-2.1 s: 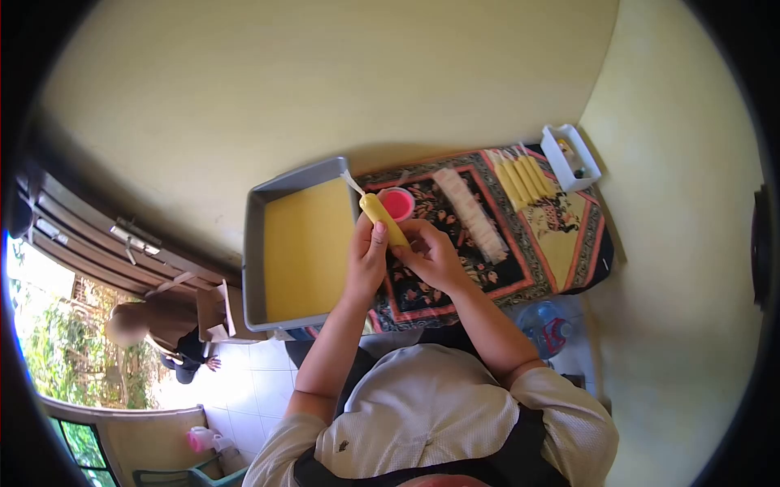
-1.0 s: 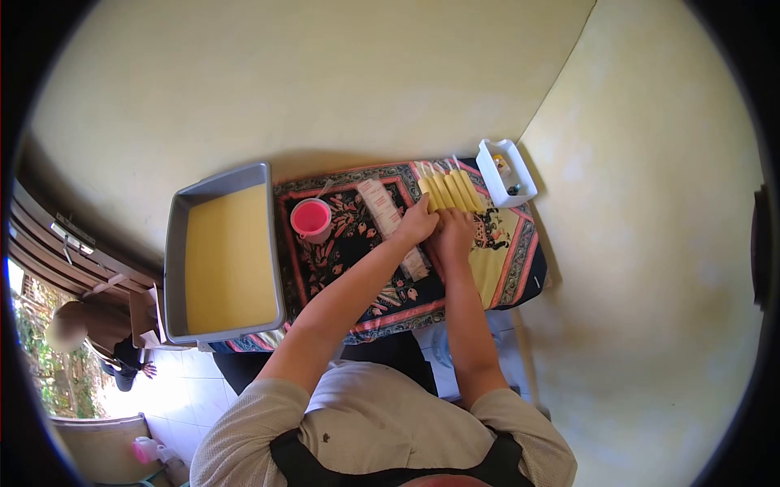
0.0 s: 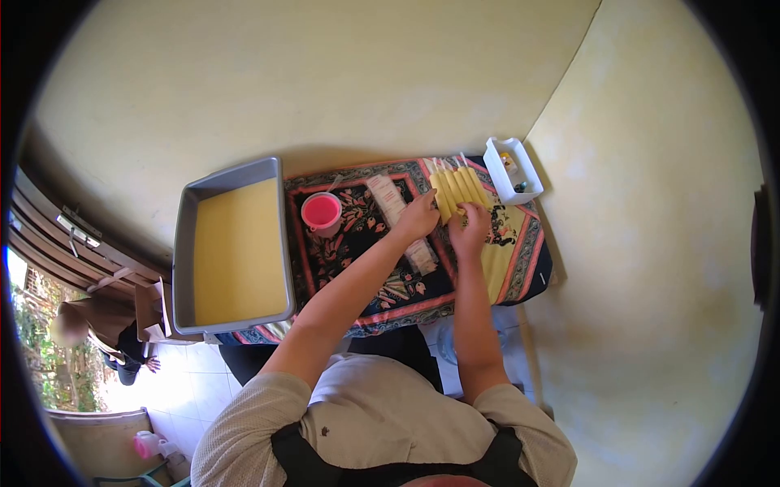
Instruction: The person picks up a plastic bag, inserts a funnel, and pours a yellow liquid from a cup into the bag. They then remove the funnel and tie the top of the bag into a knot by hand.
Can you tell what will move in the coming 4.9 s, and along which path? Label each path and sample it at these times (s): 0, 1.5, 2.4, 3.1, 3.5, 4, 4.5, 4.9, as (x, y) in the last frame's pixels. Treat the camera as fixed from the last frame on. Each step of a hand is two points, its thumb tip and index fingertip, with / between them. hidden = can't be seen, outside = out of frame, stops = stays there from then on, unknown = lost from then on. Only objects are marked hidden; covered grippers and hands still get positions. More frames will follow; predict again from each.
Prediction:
narrow clear plastic bag: hidden (409, 254) (276, 196) (192, 224) (185, 232) (182, 238) (191, 245) (188, 243)
left hand: (434, 210)/(433, 190) (418, 257)/(419, 246) (169, 211)/(174, 204) (178, 222)/(175, 218) (163, 231)/(169, 223) (172, 234)/(171, 236) (177, 232)/(176, 217) (179, 234)/(173, 225)
right hand: (454, 213)/(460, 205) (420, 252)/(423, 252) (254, 168)/(256, 157) (210, 210)/(215, 182) (196, 244)/(186, 220) (181, 247)/(177, 224) (193, 237)/(195, 228) (302, 224)/(297, 210)

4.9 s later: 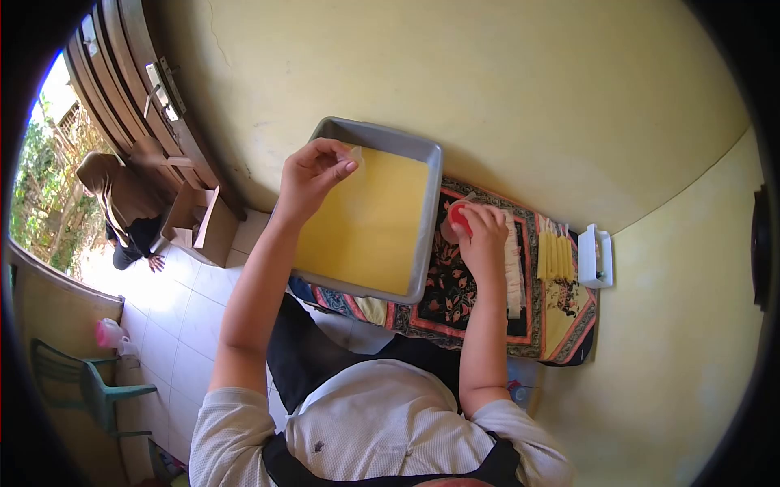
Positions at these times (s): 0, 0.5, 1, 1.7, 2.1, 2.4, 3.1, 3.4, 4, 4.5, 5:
narrow clear plastic bag: (356, 180) (344, 190) (337, 196) (334, 204) (336, 201) (338, 202) (341, 206) (349, 204) (345, 196) (330, 196) (315, 204)
pink funnel: (459, 217) (466, 217) (466, 167) (400, 145) (376, 140) (369, 136) (345, 132) (354, 133) (325, 114) (332, 110) (333, 109)
clear plastic cup: (452, 229) (452, 229) (452, 229) (452, 229) (452, 229) (452, 229) (452, 229) (452, 229) (452, 229) (461, 226) (423, 165)
left hand: (352, 165)/(346, 152) (353, 162)/(348, 152) (358, 171)/(349, 153) (361, 175)/(352, 159) (359, 174)/(351, 154) (354, 169)/(349, 149) (344, 161)/(351, 141) (350, 164)/(364, 150) (324, 142)/(339, 138) (316, 139)/(333, 140) (313, 138)/(330, 140)
right hand: (459, 224)/(464, 211) (465, 235)/(468, 228) (463, 191)/(475, 180) (397, 178)/(406, 161) (381, 170)/(387, 154) (374, 165)/(367, 144) (346, 169)/(355, 123) (364, 164)/(370, 124) (472, 222)/(504, 194) (449, 239)/(481, 198) (417, 181)/(433, 132)

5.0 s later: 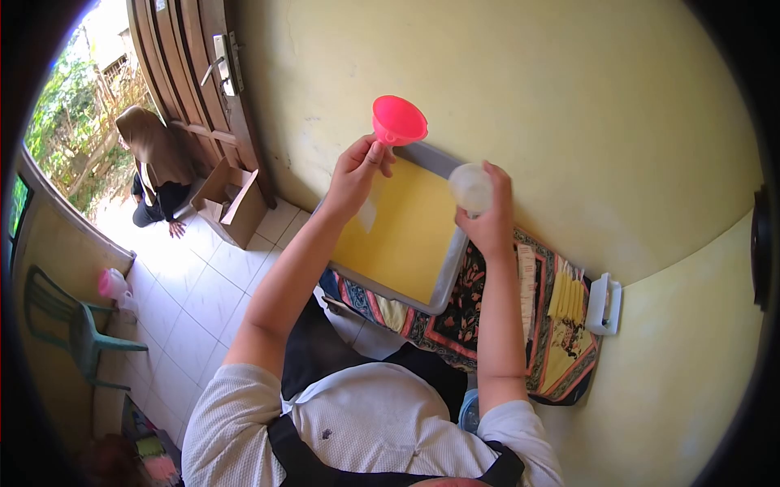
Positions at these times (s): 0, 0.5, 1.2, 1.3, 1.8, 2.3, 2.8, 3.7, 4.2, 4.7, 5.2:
narrow clear plastic bag: (368, 203) (377, 207) (382, 207) (383, 208) (386, 205) (375, 204) stops
pink funnel: (399, 122) (384, 116) (393, 122) (395, 122) (404, 127) (401, 128) (396, 122) (398, 123) (403, 127) stops
clear plastic cup: (472, 189) (425, 211) (451, 153) (460, 132) (434, 88) (432, 72) (435, 159) (437, 174) (448, 92) (427, 93) (442, 94)
left hand: (379, 143)/(392, 149) (373, 139)/(389, 145) (383, 142)/(395, 152) (385, 145)/(398, 154) (394, 150)/(409, 149) (391, 150)/(404, 151) (384, 145)/(398, 145) (385, 146)/(398, 146) (391, 150)/(403, 151) stops
right hand: (461, 203)/(485, 162) (424, 227)/(413, 191) (443, 167)/(468, 127) (453, 150)/(479, 106) (447, 120)/(437, 67) (426, 121)/(395, 96) (438, 174)/(438, 130) (433, 190)/(451, 148) (454, 121)/(455, 68) (435, 114)/(411, 85) (435, 120)/(447, 73)

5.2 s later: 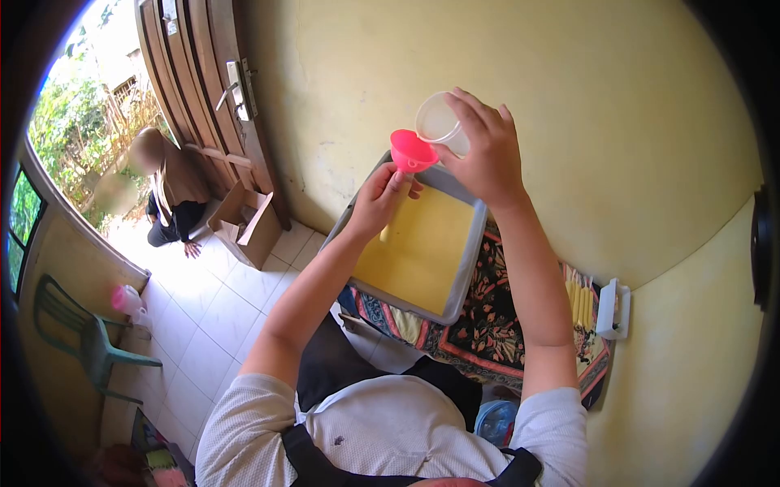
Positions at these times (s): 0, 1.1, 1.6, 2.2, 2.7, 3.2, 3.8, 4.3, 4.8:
narrow clear plastic bag: (388, 225) (394, 218) (395, 219) (398, 217) (396, 218) (434, 223) (436, 219) (445, 225) (446, 218)
pink funnel: (412, 152) (409, 153) (419, 158) (515, 234) (502, 254) stops
clear plastic cup: (442, 122) (499, 259) (508, 267) stops
left hand: (401, 172)/(414, 171) (401, 174)/(410, 179) (407, 177)/(416, 180) (403, 178)/(415, 183) (402, 173)/(414, 179) (439, 177)/(451, 184) (443, 160)/(455, 165) (450, 184)/(456, 178) (449, 200)/(458, 195)
right hand: (439, 142)/(448, 99) (488, 270)/(514, 247) (437, 186)/(442, 161) (514, 251)/(522, 244) (499, 260)/(508, 246) (442, 210)/(446, 194) (429, 217)/(428, 202) (446, 211)/(437, 201) (447, 213)/(443, 211)

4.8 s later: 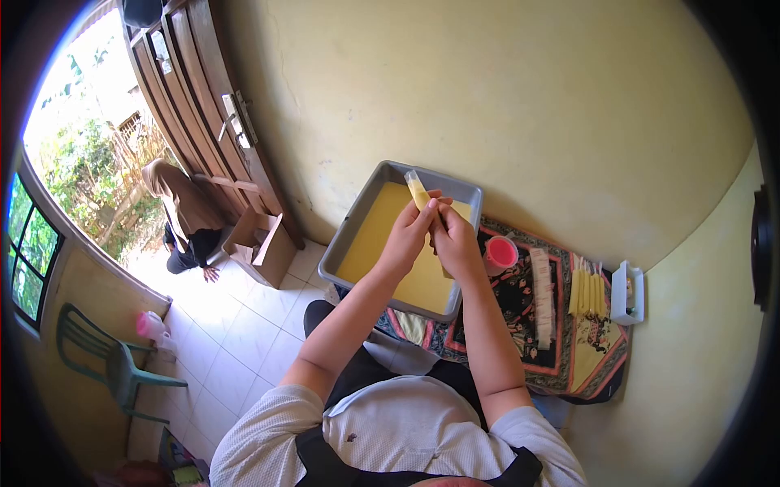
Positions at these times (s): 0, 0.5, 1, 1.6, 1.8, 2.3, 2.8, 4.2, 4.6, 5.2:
narrow clear plastic bag: (430, 218) (429, 218) (423, 211) (421, 212) (419, 211) (432, 236) (432, 236) (423, 238) (429, 236) (424, 239)
left hand: (430, 200)/(441, 195) (432, 206)/(442, 201) (429, 209)/(440, 204) (425, 209)/(440, 208) (424, 208)/(440, 207) (422, 209)/(440, 209) (422, 209)/(435, 207) (422, 199)/(433, 221) (436, 213)/(442, 231) (428, 216)/(434, 229)
right hand: (430, 213)/(427, 212) (432, 215)/(429, 218) (431, 215)/(432, 214) (427, 217)/(428, 216) (427, 221)/(426, 218) (430, 215)/(423, 217) (436, 216)/(426, 216) (435, 187)/(415, 189) (446, 187)/(428, 191) (429, 200)/(416, 203)

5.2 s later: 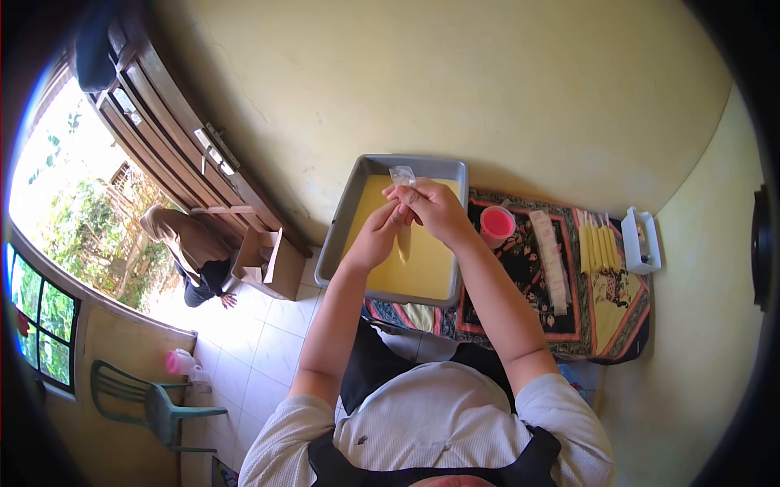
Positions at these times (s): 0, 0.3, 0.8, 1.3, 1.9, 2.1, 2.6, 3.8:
narrow clear plastic bag: (403, 229) (412, 233) (415, 236) (402, 235) (398, 228) (409, 215) (409, 231) (410, 215)
left hand: (403, 205)/(414, 216) (407, 203)/(418, 221) (414, 210)/(422, 228) (404, 213)/(408, 230) (387, 206)/(405, 217) (377, 183)/(379, 171) (409, 210)/(414, 210) (400, 184)/(399, 183)
right hand: (397, 189)/(389, 194) (405, 174)/(397, 189) (416, 171)/(405, 188) (409, 189)/(396, 199) (403, 188)/(403, 201) (392, 174)/(391, 183) (411, 187)/(408, 192) (413, 205)/(410, 198)

